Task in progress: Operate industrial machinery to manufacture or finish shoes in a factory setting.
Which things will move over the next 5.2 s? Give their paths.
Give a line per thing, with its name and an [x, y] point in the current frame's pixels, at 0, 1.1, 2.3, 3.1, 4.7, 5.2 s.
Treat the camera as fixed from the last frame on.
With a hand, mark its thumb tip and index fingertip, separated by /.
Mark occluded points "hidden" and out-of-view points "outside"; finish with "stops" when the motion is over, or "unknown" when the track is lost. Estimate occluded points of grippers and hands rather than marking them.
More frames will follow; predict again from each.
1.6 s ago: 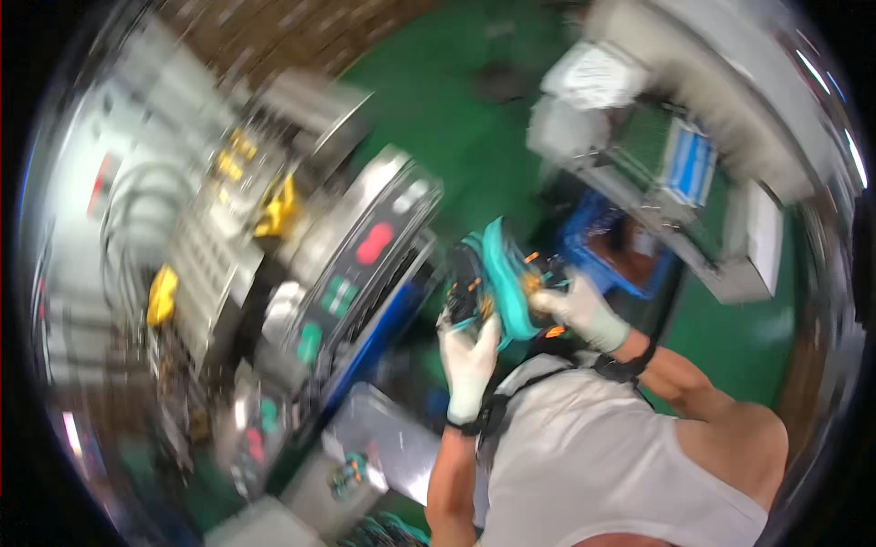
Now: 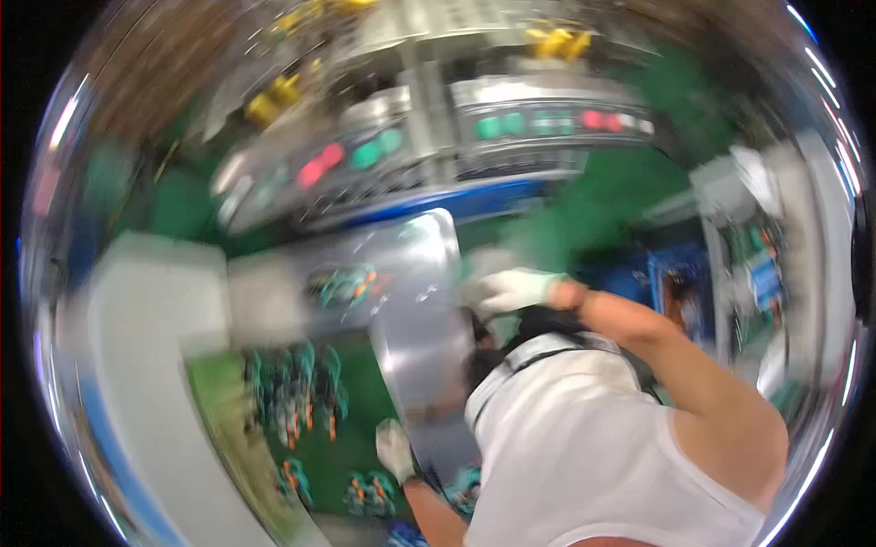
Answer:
black and teal sneaker: [381, 492] [399, 325] [597, 102] [605, 122] [560, 3] outside
black and teal sneaker: hidden hidden [519, 10] [519, 10] [405, 225] [399, 270]
left hand: [385, 431]/[386, 429] [396, 340]/[386, 336] [521, 123]/[503, 94] [508, 33]/[508, 14] [419, 240]/[411, 224] [381, 313]/[361, 300]
right hand: [486, 307]/[481, 296] [423, 353]/[400, 329] [628, 111]/[609, 104] [632, 112]/[613, 111] [545, 7]/[547, 11] [490, 172]/[472, 131]

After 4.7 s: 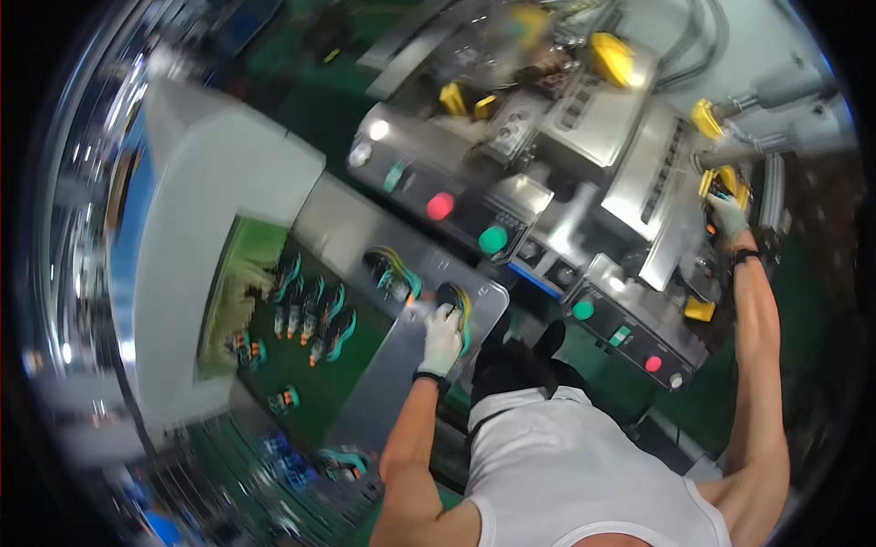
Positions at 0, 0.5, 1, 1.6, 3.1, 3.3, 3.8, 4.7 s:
black and teal sneaker: [721, 198] [689, 171] [689, 171] [689, 171] [689, 171] [689, 171] hidden hidden
black and teal sneaker: [453, 312] [422, 345] stops
black and teal sneaker: hidden hidden hidden [420, 80] [366, 248] [369, 340] [379, 365] [367, 382]
black and teal sneaker: [333, 332] [333, 332] [329, 369] [419, 345] [440, 110] [469, 114] hidden hidden
left hand: [456, 330]/[459, 314] [385, 366]/[378, 347] [340, 378]/[325, 372] [377, 341]/[375, 290] [354, 279]/[341, 252] [383, 358]/[367, 347] [406, 377]/[383, 366] [389, 383]/[377, 370]
right hand: [706, 194]/[705, 197] [551, 318]/[561, 276] [477, 356]/[483, 321] [444, 326]/[411, 311] [448, 96]/[450, 101] [468, 86]/[472, 92] [434, 47]/[446, 46] [430, 345]/[440, 320]

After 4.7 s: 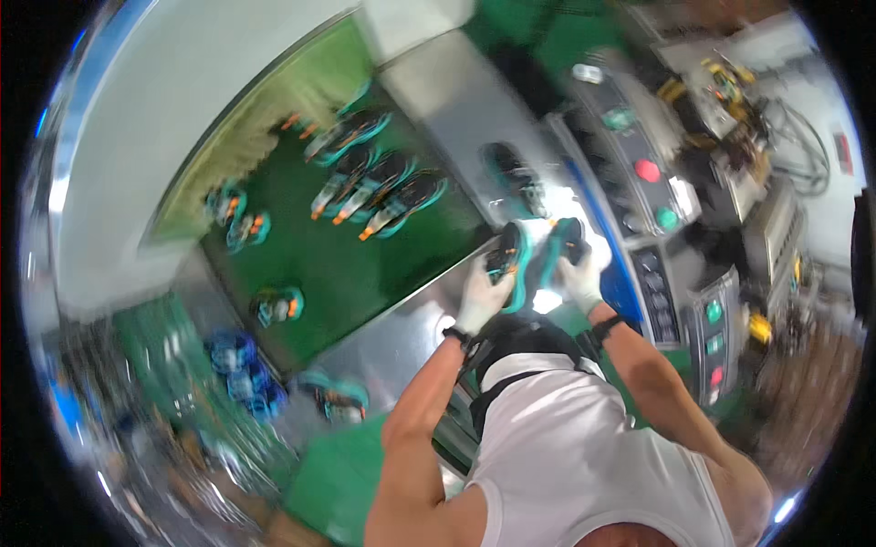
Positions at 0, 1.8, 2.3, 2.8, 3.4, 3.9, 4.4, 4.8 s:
black and teal sneaker: [564, 250] hidden hidden outside outside outside hidden hidden
black and teal sneaker: [508, 263] [641, 525] [641, 525] [641, 525] [641, 525] hidden hidden hidden
black and teal sneaker: [333, 395] [333, 395] [337, 394] [569, 277] [657, 500] [631, 514] hidden hidden
left hand: [515, 274]/[499, 252] [358, 259]/[348, 258] [331, 390]/[324, 387] [559, 318]/[562, 307] [674, 413]/[693, 415] [651, 398]/[666, 391] [433, 327]/[421, 327] [272, 317]/[257, 320]
right hand: [562, 258]/[579, 241] [635, 400]/[645, 388] [580, 337]/[587, 319] [525, 328]/[558, 289] [653, 500]/[645, 501] [645, 506]/[643, 509] [663, 413]/[673, 409] [618, 387]/[628, 378]

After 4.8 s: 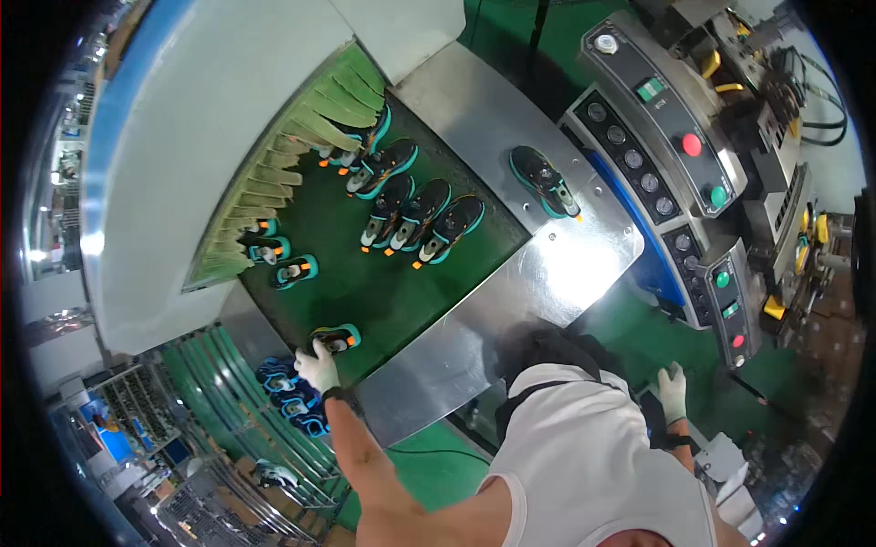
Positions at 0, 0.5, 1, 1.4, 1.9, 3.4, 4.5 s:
black and teal sneaker: hidden hidden [802, 249] [802, 249] [793, 234] [611, 236] [611, 236]
black and teal sneaker: [335, 338] [345, 334] [735, 254] [786, 372] [794, 368] [816, 243] [816, 243]
black and teal sneaker: [450, 228] [450, 228] hidden hidden hidden [470, 231] [773, 237]
left hand: [317, 342]/[302, 347] [325, 336]/[322, 335] [712, 267]/[718, 254] [802, 253]/[812, 251] [799, 223]/[801, 223] [481, 250]/[465, 224] [717, 66]/[714, 50]
right hand: [661, 372]/[671, 362] [633, 307]/[640, 289] [679, 280]/[691, 252] [770, 379]/[767, 360] [769, 373]/[769, 364] [695, 285]/[722, 255] [796, 278]/[776, 226]

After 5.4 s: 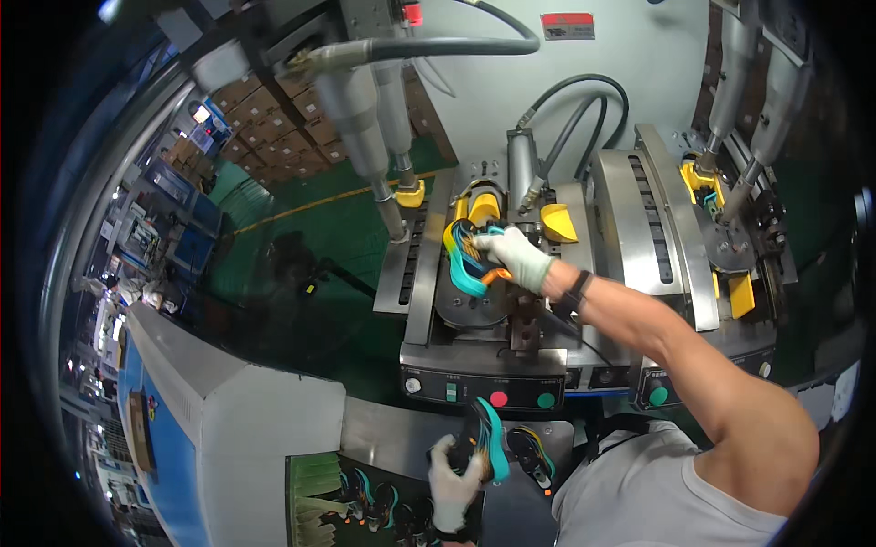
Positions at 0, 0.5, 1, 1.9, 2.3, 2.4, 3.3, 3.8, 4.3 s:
black and teal sneaker: [531, 455] [531, 455] [531, 455] [592, 478] hidden hidden hidden hidden hidden
black and teal sneaker: [482, 440] [500, 482] [512, 476] [562, 472] [779, 480] hidden hidden hidden hidden
black and teal sneaker: [472, 256] [507, 232] [472, 249] hidden hidden hidden hidden hidden hidden
left hand: [479, 455]/[453, 439] [524, 482]/[508, 474] [542, 472]/[511, 474] [567, 486]/[555, 471] [752, 486]/[763, 461] [784, 480]/[794, 457] [540, 483]/[536, 484] outside outside
right hand: [474, 243]/[478, 246] [492, 217]/[496, 207] [556, 384]/[536, 356] [603, 483]/[616, 455] unknown

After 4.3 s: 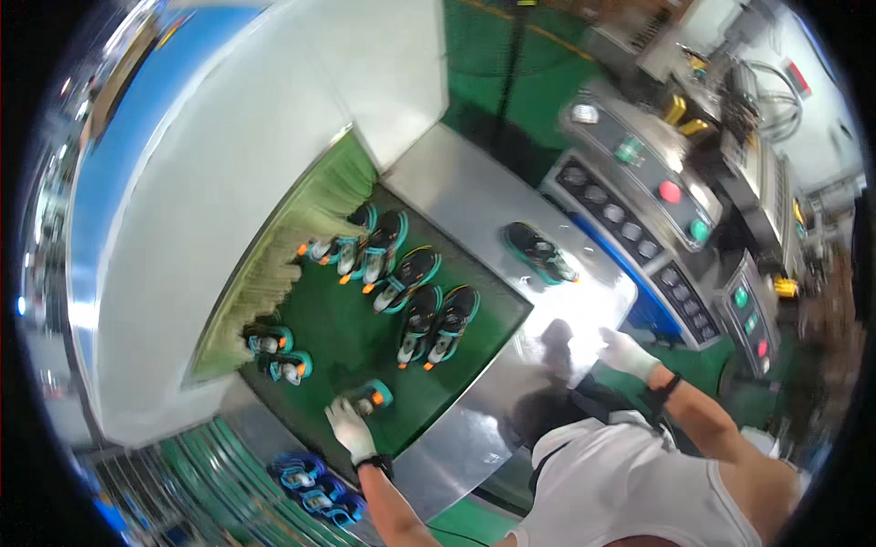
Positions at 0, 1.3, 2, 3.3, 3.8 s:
black and teal sneaker: [803, 234] [803, 234] [803, 234] [757, 228] [795, 273]
black and teal sneaker: [367, 398] [773, 337] [785, 337] [777, 368] [808, 273]
left hand: [348, 403]/[343, 397] [717, 330]/[724, 306] [705, 315]/[707, 291] [757, 221]/[760, 218] [773, 249]/[785, 248]
right hand: [593, 354]/[595, 335] [760, 355]/[754, 336] [769, 353]/[764, 334] [766, 380]/[765, 370] [789, 277]/[783, 274]

